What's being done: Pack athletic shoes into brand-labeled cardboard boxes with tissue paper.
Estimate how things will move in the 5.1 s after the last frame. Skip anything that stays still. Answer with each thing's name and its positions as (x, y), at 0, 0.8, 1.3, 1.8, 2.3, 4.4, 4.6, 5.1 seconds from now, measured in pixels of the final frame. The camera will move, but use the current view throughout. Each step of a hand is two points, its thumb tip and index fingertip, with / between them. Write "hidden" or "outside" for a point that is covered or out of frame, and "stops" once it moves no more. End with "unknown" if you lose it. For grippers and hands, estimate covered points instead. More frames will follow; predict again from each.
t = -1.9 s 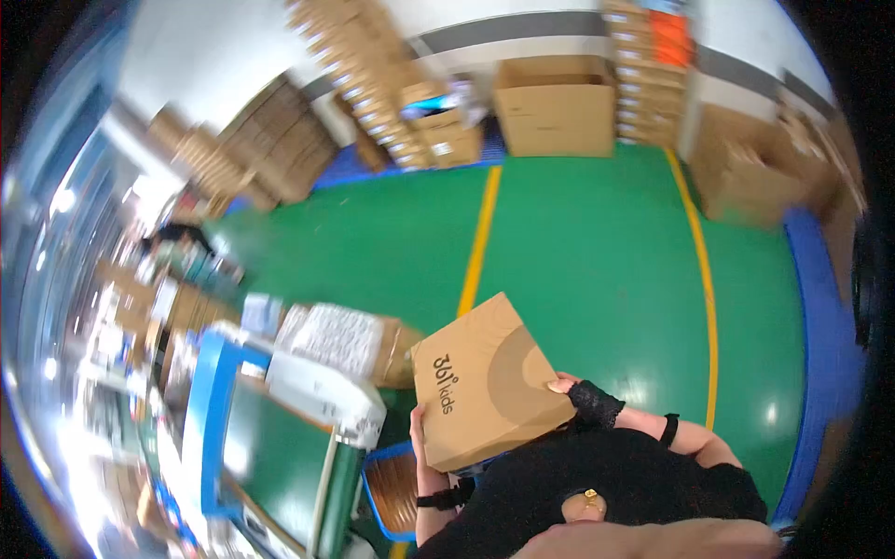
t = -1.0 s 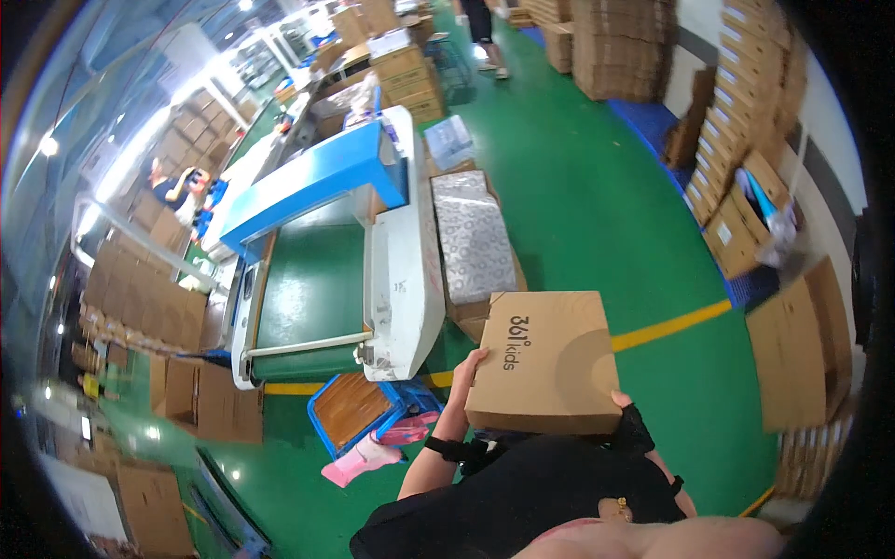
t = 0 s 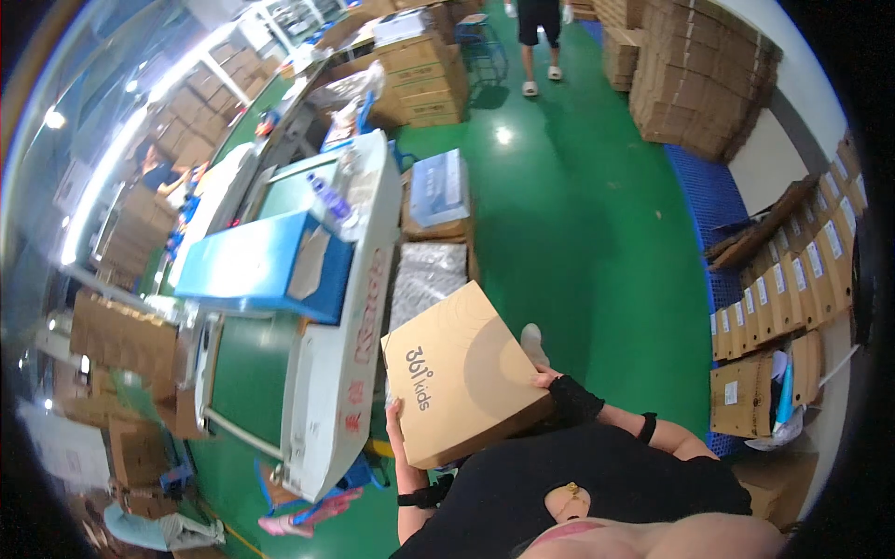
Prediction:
brown 361° kids shoebox: (461, 375) (480, 159) (450, 115) (438, 71) (381, 83) (247, 142) (251, 143) (258, 151)
left hand: (397, 403)/(418, 389) (440, 136)/(452, 141) (425, 100)/(433, 105) (413, 62)/(420, 68) (372, 62)/(373, 68) (237, 136)/(233, 144) (243, 132)/(239, 142) (247, 157)/(246, 164)
right hand: (537, 379)/(526, 370) (527, 125)/(526, 139) (482, 67)/(480, 79) (452, 37)/(448, 48) (390, 41)/(391, 55) (257, 119)/(249, 118) (260, 122)/(254, 120) (305, 109)/(304, 108)

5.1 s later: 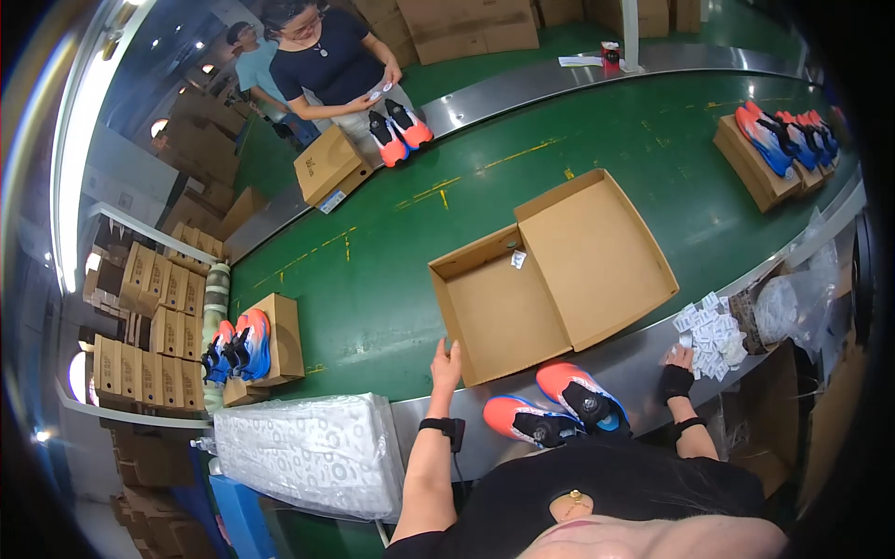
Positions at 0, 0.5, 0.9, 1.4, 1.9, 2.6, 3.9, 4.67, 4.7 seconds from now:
patterned white tissue sheet: (308, 453) (308, 453) (308, 453) (304, 463) (352, 408) (399, 329) (536, 278) (492, 287) (492, 289)
small white desiccant packet: (685, 341) (613, 314) (465, 306) (465, 306) (465, 306) hidden hidden hidden hidden
left hand: (456, 347)/(447, 341) (341, 443)/(334, 440) (353, 465)/(332, 460) (232, 485)/(232, 477) (362, 370)/(371, 367) (439, 272)/(443, 273) (428, 343)/(433, 346) (384, 345)/(391, 355) (385, 346)/(392, 356)
right hand: (672, 354)/(677, 347) (617, 308)/(622, 293) (517, 376)/(514, 366) (507, 385)/(503, 372) (468, 306)/(478, 297) (503, 332)/(501, 306) (580, 458)/(583, 446) (566, 459)/(574, 458) (565, 459)/(574, 457)

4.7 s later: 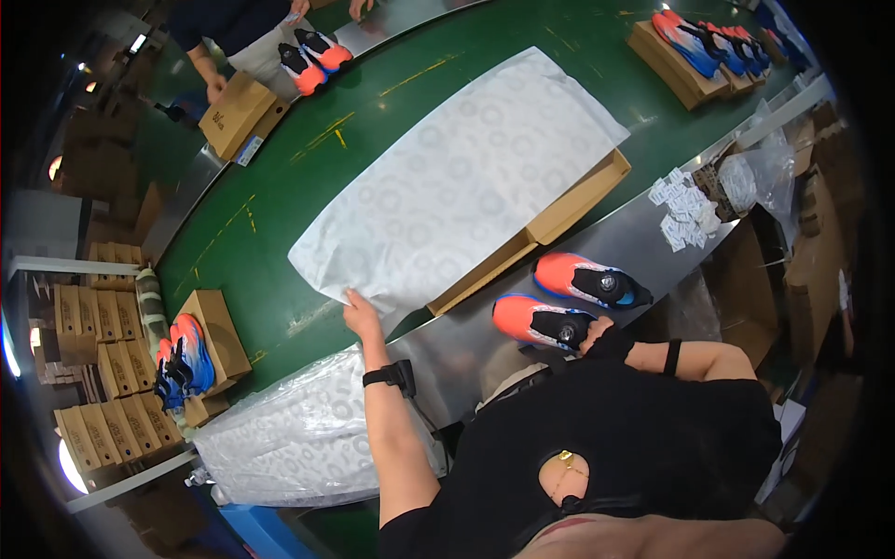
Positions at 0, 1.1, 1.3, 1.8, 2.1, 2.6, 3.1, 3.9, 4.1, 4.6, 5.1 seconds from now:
brown 361° kids shoebox: (501, 254) (501, 254) (501, 254) (501, 254) (426, 224) (417, 226) (415, 231) outside outside outside outside
orange and blue sneaker: (590, 281) (577, 280) (558, 292) (387, 237) (421, 216) hidden hidden hidden hidden hidden hidden
brown 361° kids shoebox: (218, 341) (218, 341) (218, 341) (218, 341) (218, 341) (218, 341) (218, 341) (218, 341) (218, 341) (216, 342) (337, 248)
orange and blue sneaker: (183, 356) (183, 356) (183, 356) (183, 356) (183, 356) (183, 356) (183, 356) (183, 356) (183, 356) (185, 362) (311, 259)
orange and blue sneaker: (197, 352) (197, 352) (197, 352) (197, 352) (197, 352) (197, 352) (197, 352) (197, 352) (197, 352) (196, 346) (333, 220)
left hand: (350, 289)/(359, 299) (461, 264)/(440, 239) (501, 281)/(474, 237) (396, 253)/(404, 255) (421, 225)/(437, 235) (390, 278)/(404, 282) (376, 285)/(394, 273) outside/(419, 553) outside/(421, 550) outside (326, 550)/(327, 537)
right hand: (586, 350)/(593, 346) (604, 311)/(593, 263) (590, 312)/(578, 278) (522, 245)/(522, 250) (514, 236)/(519, 241) (503, 258)/(475, 245) (493, 260)/(466, 248) (361, 325)/(343, 327) (277, 360)/(269, 359) (227, 358)/(235, 362) (393, 215)/(406, 225)

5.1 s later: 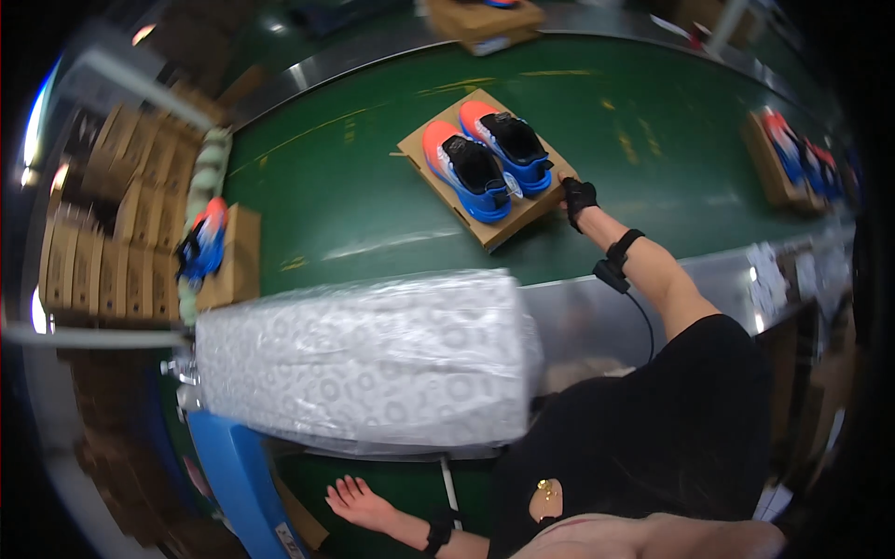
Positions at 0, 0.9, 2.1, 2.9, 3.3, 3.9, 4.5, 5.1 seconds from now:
brown 361° kids shoebox: (489, 175) (715, 189) (640, 163) (657, 172) (647, 193) stops
orange and blue sneaker: (466, 170) (708, 188) (697, 265) (674, 341) stops
orange and blue sneaker: (506, 145) (725, 191) (705, 218) (673, 301) stops
small white desiccant packet: hidden hidden hidden hidden (737, 234) (614, 202) (614, 202) hidden
patterned white tissue sheet: (361, 363) (361, 363) (361, 363) (361, 363) (361, 363) (361, 363) (389, 367) (654, 192)
left hand: (330, 499)/(333, 484) (698, 191)/(698, 178) (617, 178)/(610, 187) (661, 193)/(637, 186) (605, 237)/(588, 222) (434, 367)/(395, 365) (370, 404)/(366, 402) (731, 182)/(712, 151)
right hand: (565, 171)/(566, 186) (728, 195)/(730, 184) (723, 281)/(726, 254) (724, 231)/(733, 210) (746, 221)/(751, 209) (651, 278)/(644, 258) (654, 268)/(645, 252) (725, 175)/(725, 166)

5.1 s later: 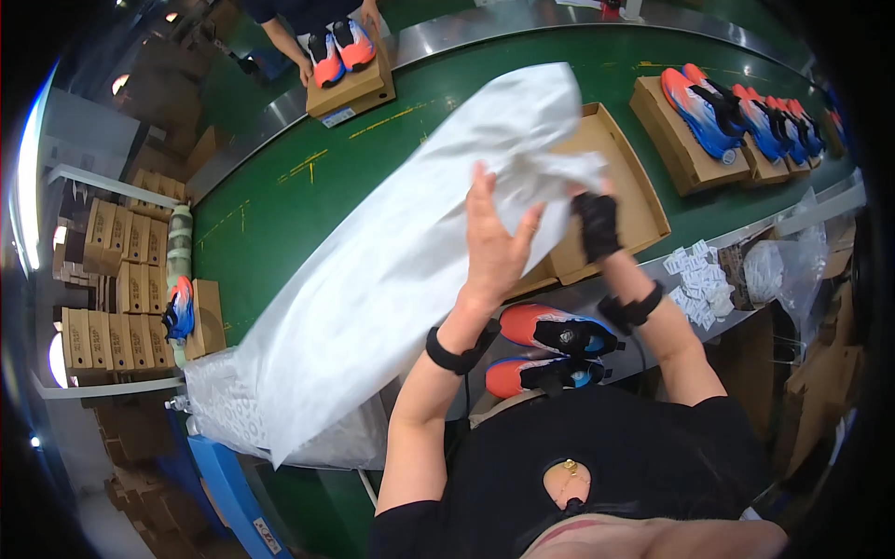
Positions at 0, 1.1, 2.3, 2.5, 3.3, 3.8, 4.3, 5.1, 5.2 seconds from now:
brown 361° kids shoebox: (587, 224) (587, 224) (587, 224) (587, 224) (480, 215) (473, 234) (487, 228) (489, 240) (488, 242)
orange and blue sneaker: (559, 331) (559, 331) (555, 331) (530, 333) hidden hidden hidden hidden hidden
patterned white tissue sheet: (406, 259) (563, 200) (511, 203) (490, 199) (490, 199) hidden hidden hidden hidden
left hand: (530, 211)/(501, 179) (423, 267)/(426, 265) (498, 278)/(486, 246) (523, 326)/(517, 280) (429, 246)/(443, 250) (425, 279)/(438, 283) (417, 275)/(428, 278) (435, 321)/(440, 319) (436, 320)/(440, 317)
right hand: (577, 185)/(585, 172) (611, 363)/(612, 355) (576, 353)/(558, 320) (555, 346)/(529, 311) (550, 275)/(553, 251) (530, 296)/(513, 280) (533, 296)/(521, 280) (543, 313)/(531, 300) (544, 313)/(532, 299)

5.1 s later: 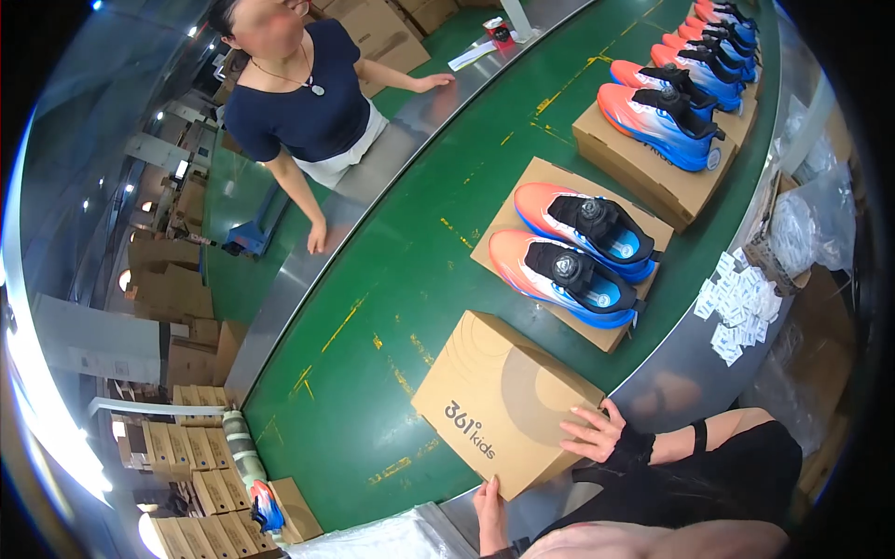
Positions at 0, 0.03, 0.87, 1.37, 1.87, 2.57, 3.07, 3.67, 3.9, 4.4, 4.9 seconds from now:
brown 361° kids shoebox: (506, 404) (506, 404) outside hidden hidden hidden hidden hidden hidden hidden hidden
brown 361° kids shoebox: (572, 254) (572, 254) (573, 278) (559, 332) (538, 352) (522, 347) (534, 324) (533, 326) stops
orange and blue sneaker: (562, 278) (562, 278) (551, 272) (524, 338) (504, 367) (486, 390) (510, 363) stops
orange and blue sneaker: (587, 229) (587, 229) (576, 226) (565, 305) (548, 342) (519, 352) (534, 310) (536, 307) stops
left hand: (492, 480)/(497, 471) (492, 478)/(497, 469) outside (454, 479)/(439, 466) (507, 386)/(505, 371) (492, 407)/(495, 398) (526, 390)/(527, 386) (521, 397)/(521, 392) stops
right hand: (584, 448)/(568, 444) (586, 446)/(569, 442) (609, 314)/(629, 302) (576, 411)/(583, 388) (548, 341)/(545, 334) (540, 415)/(518, 392) (551, 360)/(531, 335) stops

